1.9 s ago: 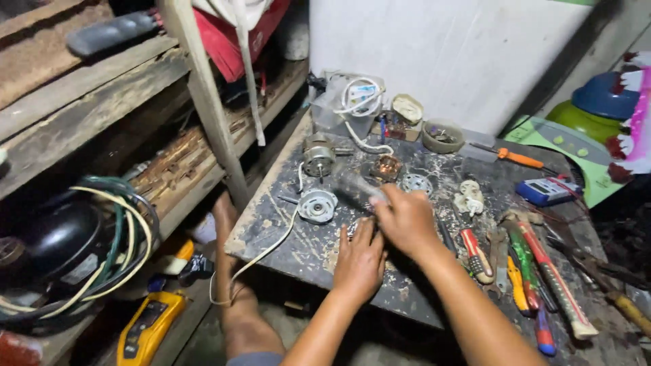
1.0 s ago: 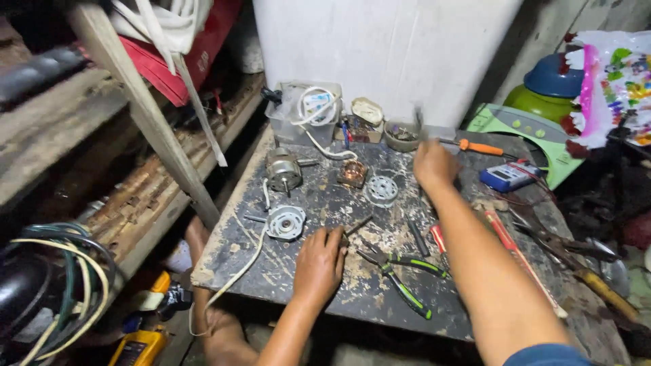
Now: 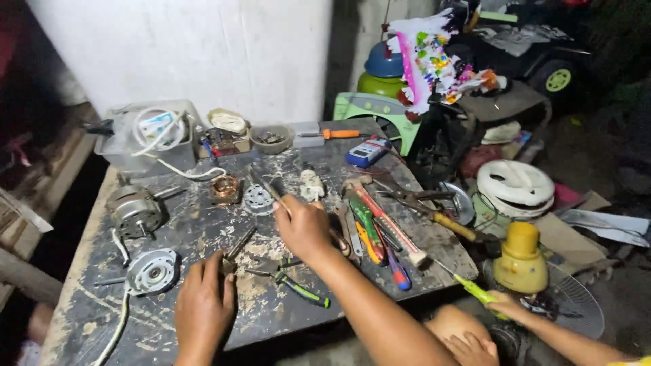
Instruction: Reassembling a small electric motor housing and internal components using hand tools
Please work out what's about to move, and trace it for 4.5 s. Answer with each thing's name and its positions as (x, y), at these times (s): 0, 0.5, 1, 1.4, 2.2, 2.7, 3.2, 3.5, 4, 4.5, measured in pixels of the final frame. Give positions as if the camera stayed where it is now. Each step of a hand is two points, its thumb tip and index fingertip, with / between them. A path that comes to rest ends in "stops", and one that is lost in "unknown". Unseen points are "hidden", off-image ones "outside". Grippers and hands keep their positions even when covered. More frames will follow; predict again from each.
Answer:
small paintbrush with pink handle: (271, 190) (233, 233) (242, 267) (264, 302) outside outside outside outside outside outside
left hand: (229, 278)/(218, 252) (227, 282)/(215, 256) (225, 280)/(202, 258) (227, 280)/(205, 259) (225, 272)/(209, 261) (228, 269)/(210, 257) (228, 267)/(210, 251) (230, 272)/(214, 259) (220, 267)/(203, 255) (220, 266)/(204, 255)
right hand: (278, 206)/(281, 211) (242, 238)/(243, 244) (255, 287)/(257, 286) (288, 327)/(288, 318) (425, 330)/(408, 320) (469, 320)/(447, 314) (458, 359)/(450, 344) outside outside outside

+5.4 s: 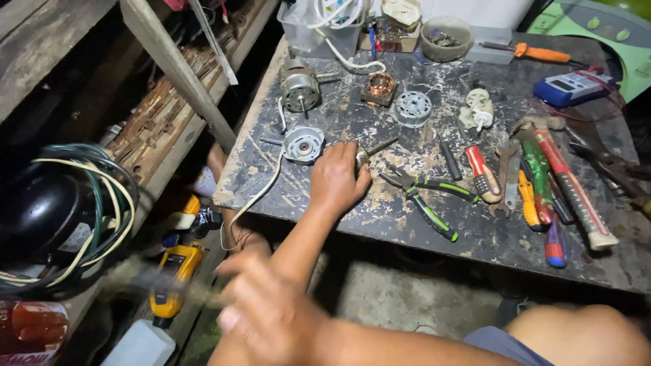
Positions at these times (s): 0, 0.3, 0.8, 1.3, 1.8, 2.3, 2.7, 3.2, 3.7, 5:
small paintbrush with pink handle: (183, 289) (240, 219) (454, 108) (557, 27) (526, 22) (456, 67) (444, 72) (571, 32) (555, 29) (515, 38)
right hand: (227, 311)/(229, 303) (287, 235)/(273, 229) (465, 117)/(468, 112) (595, 17)/(613, 10) (547, 11)/(558, 2) (465, 60)/(467, 59) (454, 68)/(454, 64) (585, 33)/(588, 27) (554, 48)/(558, 29) (514, 41)/(511, 36)

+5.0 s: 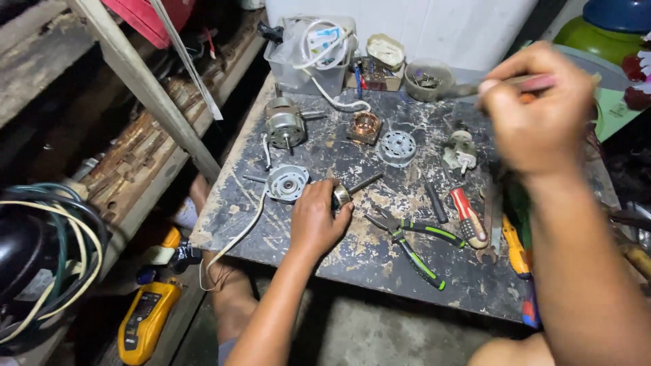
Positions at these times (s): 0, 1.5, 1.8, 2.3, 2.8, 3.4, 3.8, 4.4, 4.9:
small paintbrush with pink handle: (483, 87) (430, 110) (444, 116) (468, 107) (441, 97) (424, 90) (397, 135) (390, 164) (405, 156)
right hand: (482, 90)/(479, 85) (437, 102)/(432, 104) (434, 120)/(433, 118) (451, 111)/(448, 108) (441, 103)/(437, 99) (426, 92)/(419, 90) (403, 133)/(396, 127) (394, 160)/(385, 157) (410, 158)/(402, 154)

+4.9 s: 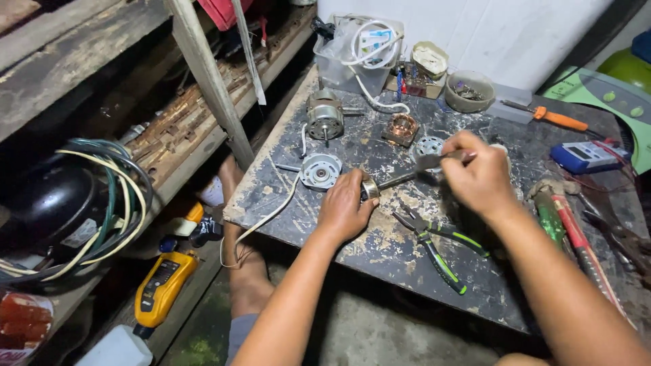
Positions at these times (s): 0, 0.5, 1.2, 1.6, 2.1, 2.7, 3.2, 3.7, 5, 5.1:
small paintbrush with pink handle: (442, 160) (454, 164) (458, 166) (456, 170) (465, 175) (468, 177) (469, 165) (435, 180) (497, 162) (489, 168)
right hand: (448, 162)/(439, 157) (455, 167)/(451, 162) (458, 174)/(456, 167) (450, 182)/(447, 173) (454, 182)/(451, 173) (464, 185)/(457, 176) (469, 173)/(464, 167) (451, 170)/(446, 167) (525, 151)/(519, 152) (519, 158)/(515, 159)

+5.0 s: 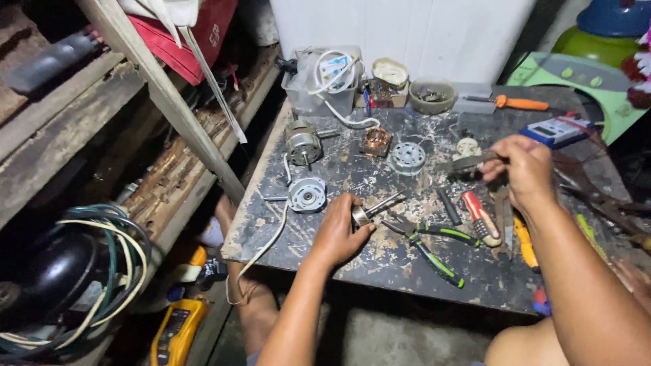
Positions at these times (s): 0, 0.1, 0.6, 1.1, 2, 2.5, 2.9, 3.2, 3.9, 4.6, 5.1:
small paintbrush with pink handle: (470, 162) (464, 169) (470, 172) (463, 170) (397, 206) (395, 207) (419, 195) (438, 176) (410, 188) (397, 205) (392, 209)
right hand: (493, 147)/(488, 150) (489, 155)/(486, 156) (481, 161)/(479, 162) (473, 159)/(471, 160) (413, 201)/(405, 194) (404, 202)/(400, 195) (425, 187)/(419, 184) (437, 175)/(433, 173) (410, 188)/(408, 185) (404, 204)/(399, 196) (396, 208)/(393, 201)

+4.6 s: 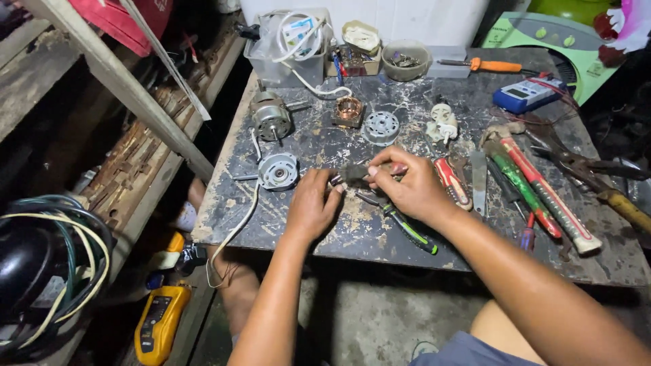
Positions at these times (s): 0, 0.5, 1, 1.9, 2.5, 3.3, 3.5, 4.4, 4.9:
small paintbrush with pink handle: (368, 174) (364, 178) (375, 201) outside outside (406, 171) (361, 152) (337, 193) (330, 191)
motor rotor with steel shaft: (334, 182) (333, 183) (336, 182) (339, 188) (331, 185) (321, 185) (326, 183) (329, 191) (323, 191)
left hand: (337, 189)/(335, 178) (339, 192)/(333, 178) (342, 194)/(336, 177) (341, 197)/(334, 181) (336, 194)/(330, 176) (327, 193)/(323, 167) (316, 206)/(318, 195) (201, 248)/(163, 248) (202, 300)/(172, 289)
right hand: (375, 172)/(370, 164) (367, 177)/(364, 170) (367, 213)/(371, 201) outside outside (415, 169)/(409, 157) (355, 158)/(348, 144) (339, 198)/(325, 176) (331, 198)/(321, 176)

